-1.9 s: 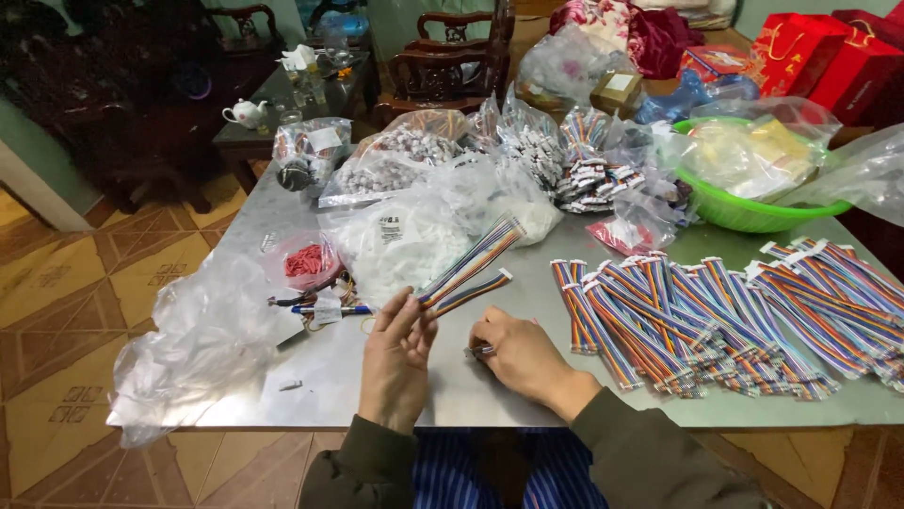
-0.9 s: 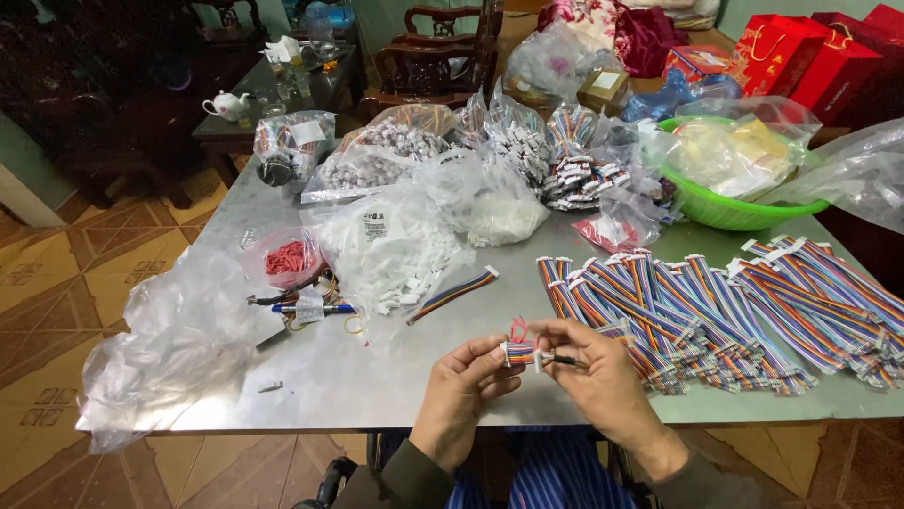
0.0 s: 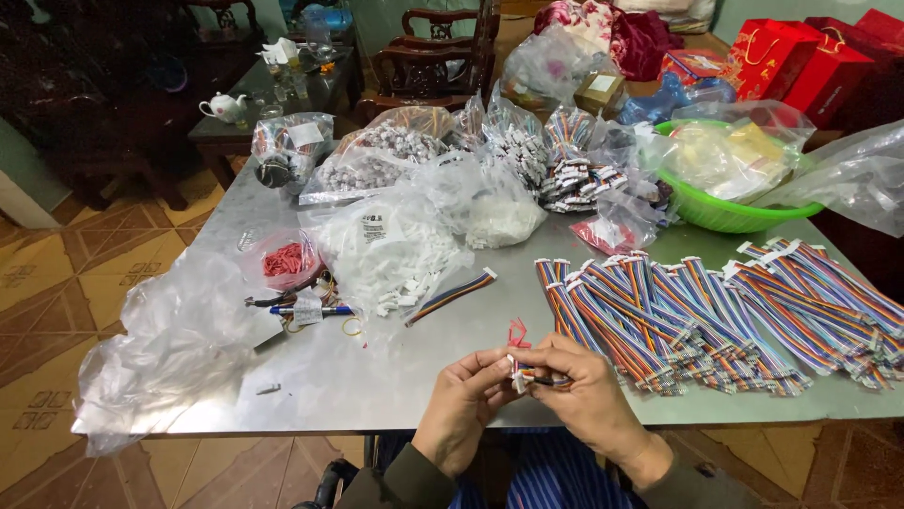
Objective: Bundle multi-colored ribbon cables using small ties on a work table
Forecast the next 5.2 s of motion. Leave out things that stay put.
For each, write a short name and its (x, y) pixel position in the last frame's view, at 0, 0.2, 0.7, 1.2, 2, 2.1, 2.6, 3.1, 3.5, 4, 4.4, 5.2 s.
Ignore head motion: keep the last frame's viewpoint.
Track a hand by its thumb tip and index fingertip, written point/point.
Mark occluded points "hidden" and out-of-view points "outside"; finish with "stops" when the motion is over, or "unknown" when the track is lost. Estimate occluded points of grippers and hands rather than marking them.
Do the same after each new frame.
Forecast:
single rainbow ribbon cable: (544, 370) (535, 372) (572, 375) (573, 360) (563, 345) (563, 345) (562, 340) (566, 339) (551, 337) (599, 371) hidden hidden
single rainbow ribbon cable: (451, 294) (451, 294) (451, 294) (451, 294) (451, 294) (451, 294) (451, 294) (451, 294) (451, 294) (429, 313) (447, 309) (494, 298)
short wire with white connector: (545, 379) (537, 388) (526, 392) (544, 376) (523, 373) (524, 375) (517, 367) (518, 365) (598, 341) (597, 336) (545, 325) (560, 344)
left hand: (511, 362)/(522, 355) (510, 361)/(520, 352) (504, 361)/(511, 351) (513, 364)/(516, 355) (505, 362)/(508, 352) (504, 361)/(507, 351) (507, 365)/(511, 356) (505, 365)/(508, 356) (503, 329)/(504, 325) (497, 297)/(489, 283) (507, 291)/(514, 285) (449, 331)/(446, 316)
right hand: (520, 386)/(507, 352) (519, 380)/(507, 347) (517, 391)/(503, 334) (532, 374)/(551, 391) (515, 372)/(529, 391) (514, 372)/(528, 391) (516, 371)/(526, 383) (517, 369)/(530, 381) (575, 350)/(583, 357) (593, 353)/(580, 336) (538, 334)/(528, 324) (547, 345)/(534, 338)

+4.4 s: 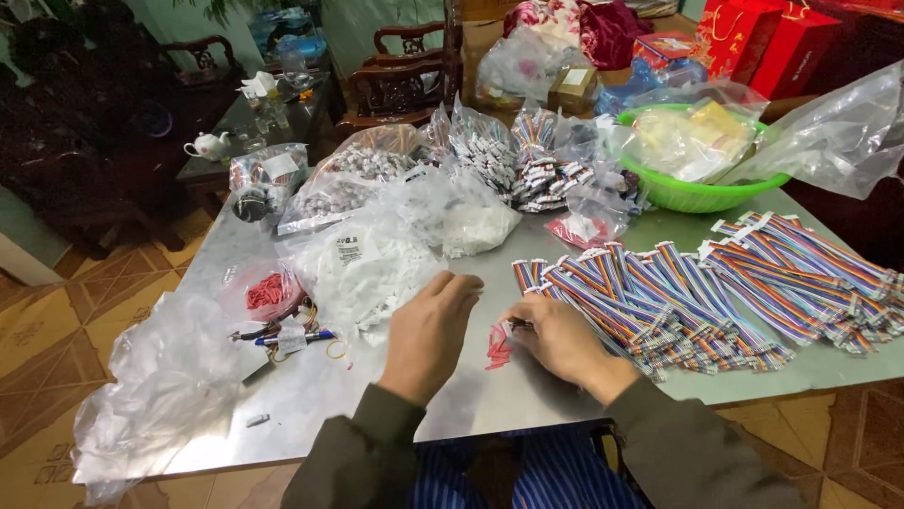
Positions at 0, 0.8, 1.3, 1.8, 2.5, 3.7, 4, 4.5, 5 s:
single rainbow ribbon cable: (426, 319) (464, 304) (497, 347) (501, 351) (506, 372) (525, 336) (529, 334) (558, 354) hidden
short wire with white connector: (520, 324) (524, 342) (515, 340) (515, 359) (487, 378) (486, 371) (491, 367) (583, 301) (512, 311)
left hand: (472, 296)/(477, 289) (422, 342)/(420, 326) (465, 360)/(467, 344) (466, 361)/(468, 344) (474, 365)/(481, 354) (476, 365)/(478, 355) (469, 363)/(470, 351) (533, 388)/(516, 329) (523, 399)/(493, 322)
right hand: (514, 333)/(504, 325) (520, 343)/(506, 338) (505, 345)/(495, 339) (502, 365)/(485, 350) (485, 378)/(466, 350) (489, 371)/(501, 381) (484, 367)/(494, 360) (570, 308)/(601, 323) (501, 321)/(505, 302)

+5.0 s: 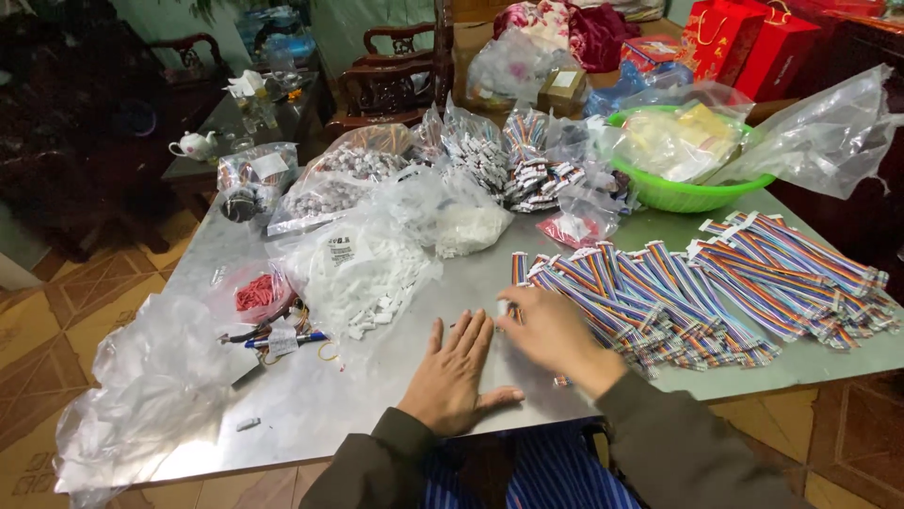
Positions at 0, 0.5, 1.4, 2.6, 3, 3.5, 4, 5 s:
short wire with white connector: (508, 308) (493, 322) (476, 345) stops
bunch of rainbow ribbon cables: (636, 304) (636, 304) (617, 308) (604, 306) (595, 311) (602, 312) (598, 309) (597, 284)
left hand: (520, 395)/(489, 320) (483, 379)/(448, 318) (580, 366)/(536, 295) (601, 312)/(534, 273) (621, 307)/(590, 307) (637, 323)/(608, 312) (633, 327)/(602, 308) (619, 300)/(584, 241)
right hand: (497, 319)/(501, 299) (489, 332)/(494, 322) (649, 312)/(664, 286) (615, 282)/(629, 310) (612, 296)/(613, 310) (596, 302)/(606, 319) (586, 295)/(602, 309) (546, 279)/(579, 268)

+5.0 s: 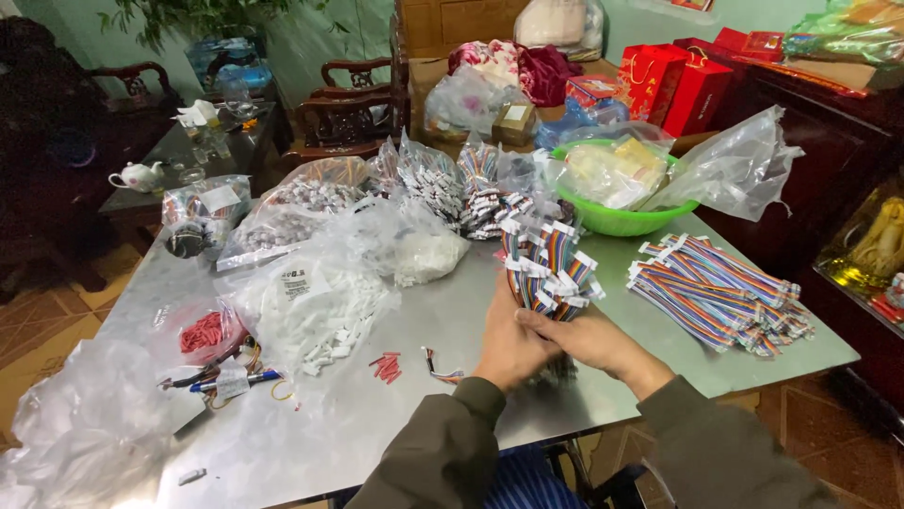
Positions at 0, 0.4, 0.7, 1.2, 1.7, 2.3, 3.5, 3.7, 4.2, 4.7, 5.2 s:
bunch of rainbow ribbon cables: (547, 304) (527, 306) (527, 308) (524, 323) (516, 308) (519, 393) (477, 357) (480, 359) (484, 345) (493, 364) (488, 377)
yellow rubber band: (282, 390) (282, 390) (282, 390) (282, 390) (282, 390) (282, 390) hidden hidden (313, 367) (522, 340) (558, 391)
left hand: (565, 317)/(531, 263) (544, 314)/(513, 284) (548, 323)/(515, 295) (564, 328)/(527, 293) (591, 341)/(569, 317) (567, 418)/(559, 384) (509, 372)/(506, 364) (509, 364)/(508, 357) (516, 362)/(522, 338) (520, 370)/(516, 354) (520, 370)/(508, 350)
right hand: (497, 301)/(530, 289) (520, 296)/(523, 321) (587, 234)/(563, 213) (477, 319)/(478, 222) (487, 352)/(500, 227) (497, 382)/(488, 274) (282, 411)/(278, 396) (285, 399)/(290, 392) (326, 363)/(329, 364) (527, 336)/(527, 344) (558, 370)/(540, 368)

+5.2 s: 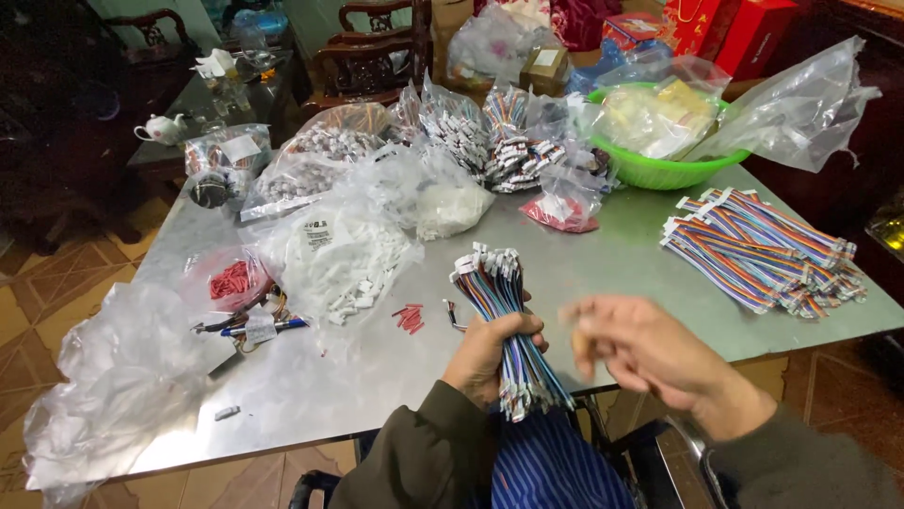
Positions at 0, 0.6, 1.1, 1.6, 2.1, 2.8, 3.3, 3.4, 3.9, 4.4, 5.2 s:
bunch of rainbow ribbon cables: (508, 329) (535, 357) (596, 382) (497, 347) (494, 355) (504, 357) (555, 293) (587, 314) (611, 380) (708, 336) (618, 348)
yellow rubber band: (581, 344) (551, 324) hidden hidden hidden hidden hidden hidden hidden hidden hidden
clear plastic bag: (653, 110) (653, 110) (653, 110) (653, 110) (647, 108) (601, 164) (581, 208) (581, 208) (581, 208) (576, 228) (582, 258)
left hand: (542, 323)/(529, 303) (562, 348)/(575, 345) (570, 422)/(573, 391) (521, 329)/(525, 325) (516, 341)/(511, 340) (529, 351)/(531, 333) (538, 336)/(538, 293) (543, 334)/(545, 297) (630, 378)/(648, 366) (540, 271)/(557, 225) (559, 237)/(568, 227)
right hand: (581, 323)/(563, 321) (602, 348)/(519, 327) (654, 419)/(559, 313) (608, 271)/(594, 266) (654, 162)/(661, 142) (589, 216)/(614, 167) (708, 253)/(664, 207) (704, 310)/(657, 196) (606, 362)/(568, 349) (676, 312)/(643, 283) (576, 366)/(589, 356)

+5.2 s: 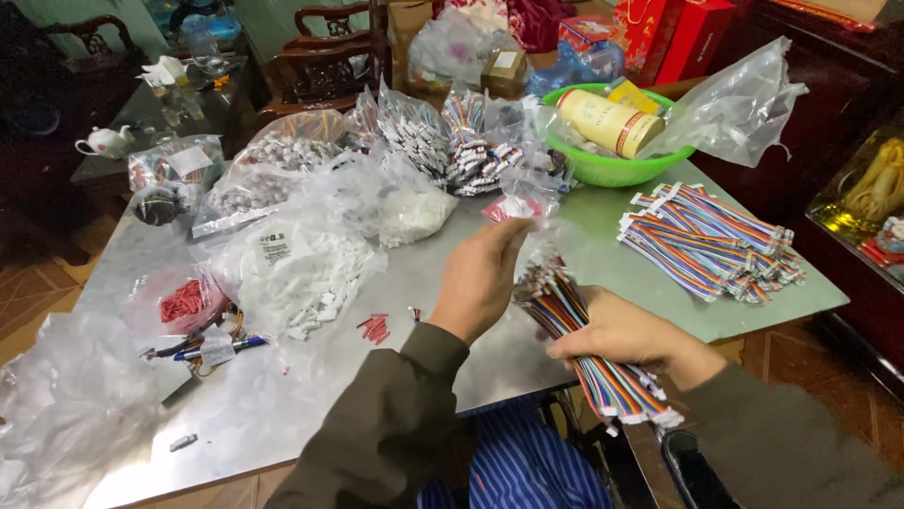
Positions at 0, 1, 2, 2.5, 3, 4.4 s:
bunch of rainbow ribbon cables: (586, 344) (578, 340) (442, 386) (395, 402) (507, 384) (600, 255)
bunch of rainbow ribbon cables: (709, 240) (709, 240) (705, 241) (692, 249) (684, 253) hidden
clear plastic bag: (544, 257) (574, 303) (446, 369) (408, 388) (515, 342) (591, 237)
left hand: (523, 237)/(531, 226) (623, 379)/(568, 301) unknown
right hand: (547, 365)/(559, 354) (529, 311)/(519, 296) (677, 262)/(714, 211) (681, 268)/(707, 235) (673, 269)/(697, 249) unknown

